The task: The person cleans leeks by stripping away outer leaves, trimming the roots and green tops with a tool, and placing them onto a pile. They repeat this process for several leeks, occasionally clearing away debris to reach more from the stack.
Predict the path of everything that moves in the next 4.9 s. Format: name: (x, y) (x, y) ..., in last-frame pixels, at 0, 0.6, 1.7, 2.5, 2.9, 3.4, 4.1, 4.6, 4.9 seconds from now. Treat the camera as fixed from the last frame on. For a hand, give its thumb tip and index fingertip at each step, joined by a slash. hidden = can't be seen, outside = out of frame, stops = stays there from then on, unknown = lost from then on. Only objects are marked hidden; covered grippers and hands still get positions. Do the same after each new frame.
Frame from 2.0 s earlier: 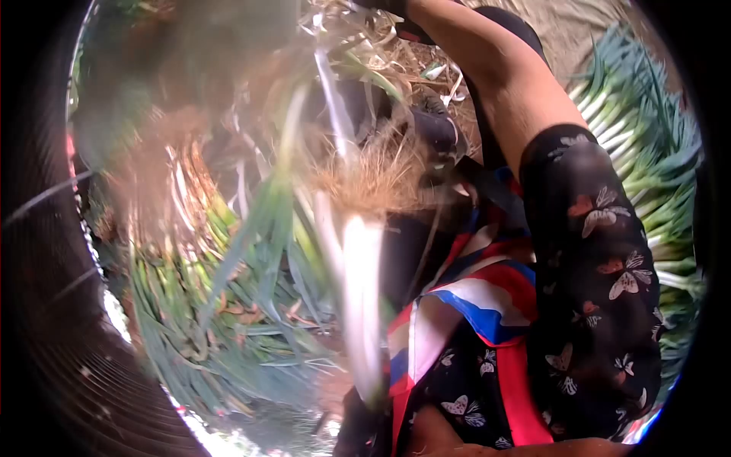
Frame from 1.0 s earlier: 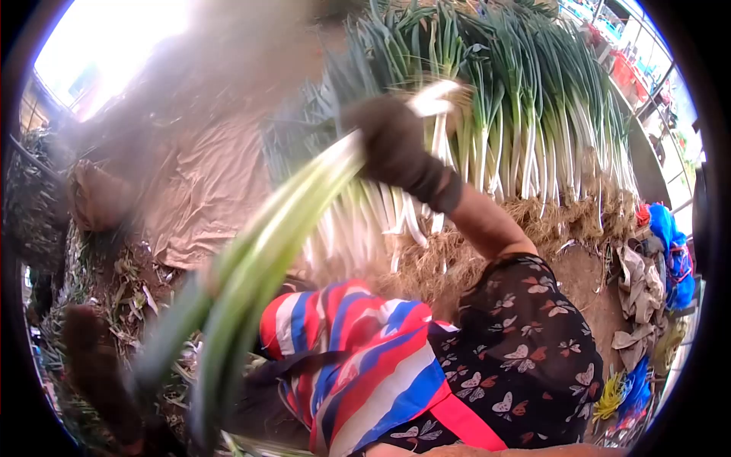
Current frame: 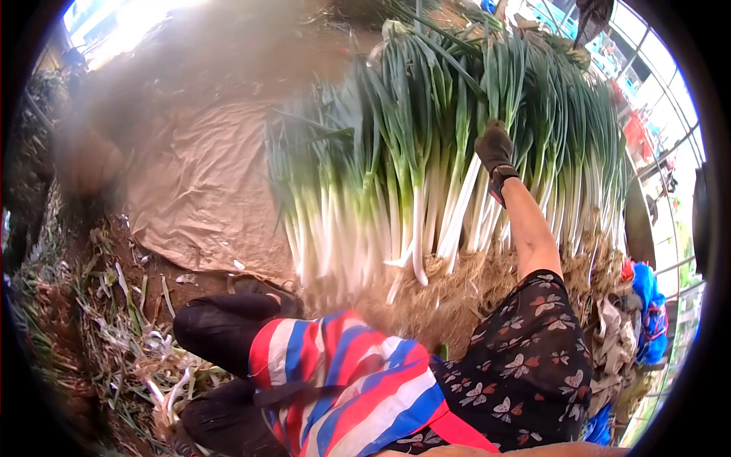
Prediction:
left hand: (184, 413)/(177, 414) (188, 446)/(188, 450) (221, 452)/(199, 451) outside outside unknown
right hand: (482, 138)/(490, 126) (467, 60)/(470, 63) (208, 338)/(203, 331) (155, 397)/(122, 369) (145, 399)/(128, 391) unknown

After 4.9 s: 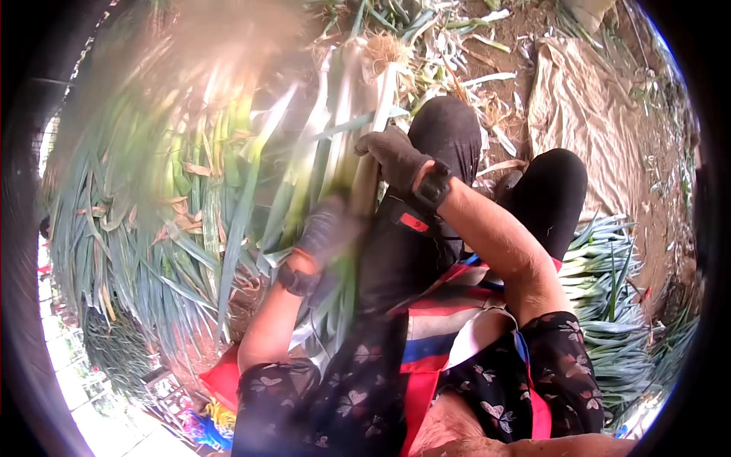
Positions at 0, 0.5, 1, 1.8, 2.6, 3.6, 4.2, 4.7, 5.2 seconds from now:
leek with white stalk: (336, 206) (323, 206) (313, 152) (276, 247) (308, 226) (564, 421) (576, 327) hidden hidden
leek with white stalk: (364, 189) (333, 199) (325, 147) (303, 256) (347, 229) (561, 428) (575, 336) hidden hidden
leek with long green leaves: hidden hidden hidden hidden hidden hidden (331, 179) (274, 191) (361, 158)
left hand: (360, 225)/(350, 198) (334, 228)/(340, 199) (311, 206)/(338, 177) (303, 301)/(311, 282) (354, 307)/(357, 269) (384, 178)/(356, 147) (344, 184)/(325, 172) (287, 213)/(293, 176) (332, 229)/(315, 210)
right hand: (368, 156)/(358, 152) (349, 174)/(354, 128) (344, 18)/outside (452, 56)/(453, 42) (502, 77)/(502, 76) (558, 413)/(556, 414) (589, 318)/(600, 310) (428, 108)/(426, 59) (388, 10)/(383, 2)

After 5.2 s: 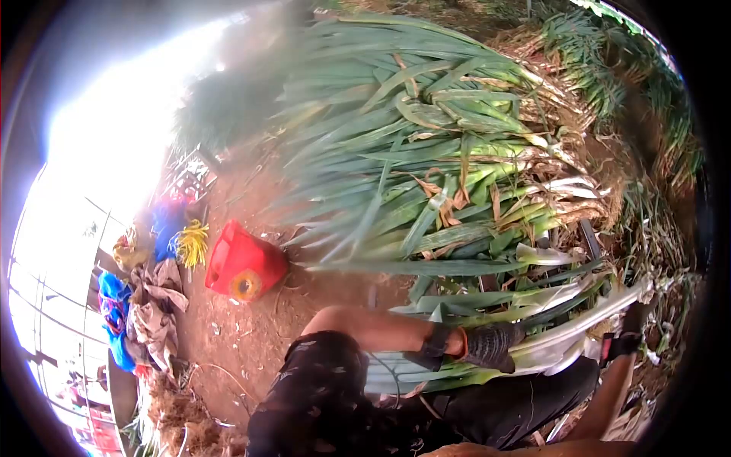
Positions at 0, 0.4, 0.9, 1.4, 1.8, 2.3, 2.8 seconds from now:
leek with long green leaves: (537, 342) (545, 342) (527, 305) (505, 279) (506, 303) (508, 293) (519, 307)
leek with long green leaves: (525, 312) (525, 312) (525, 312) (525, 312) (525, 312) (520, 315) (541, 324)
left hand: (508, 367)/(515, 344) (511, 365)/(518, 347) (527, 327)/(530, 317) (507, 301)/(502, 299) (506, 314)/(501, 309) (506, 309)/(505, 300) (501, 332)/(513, 311)
right hand: (639, 289)/(642, 279) (636, 289)/(642, 276) (569, 318)/(575, 293) (612, 311)/(621, 285) (594, 345)/(609, 321) (539, 310)/(540, 302) (627, 279)/(639, 265)

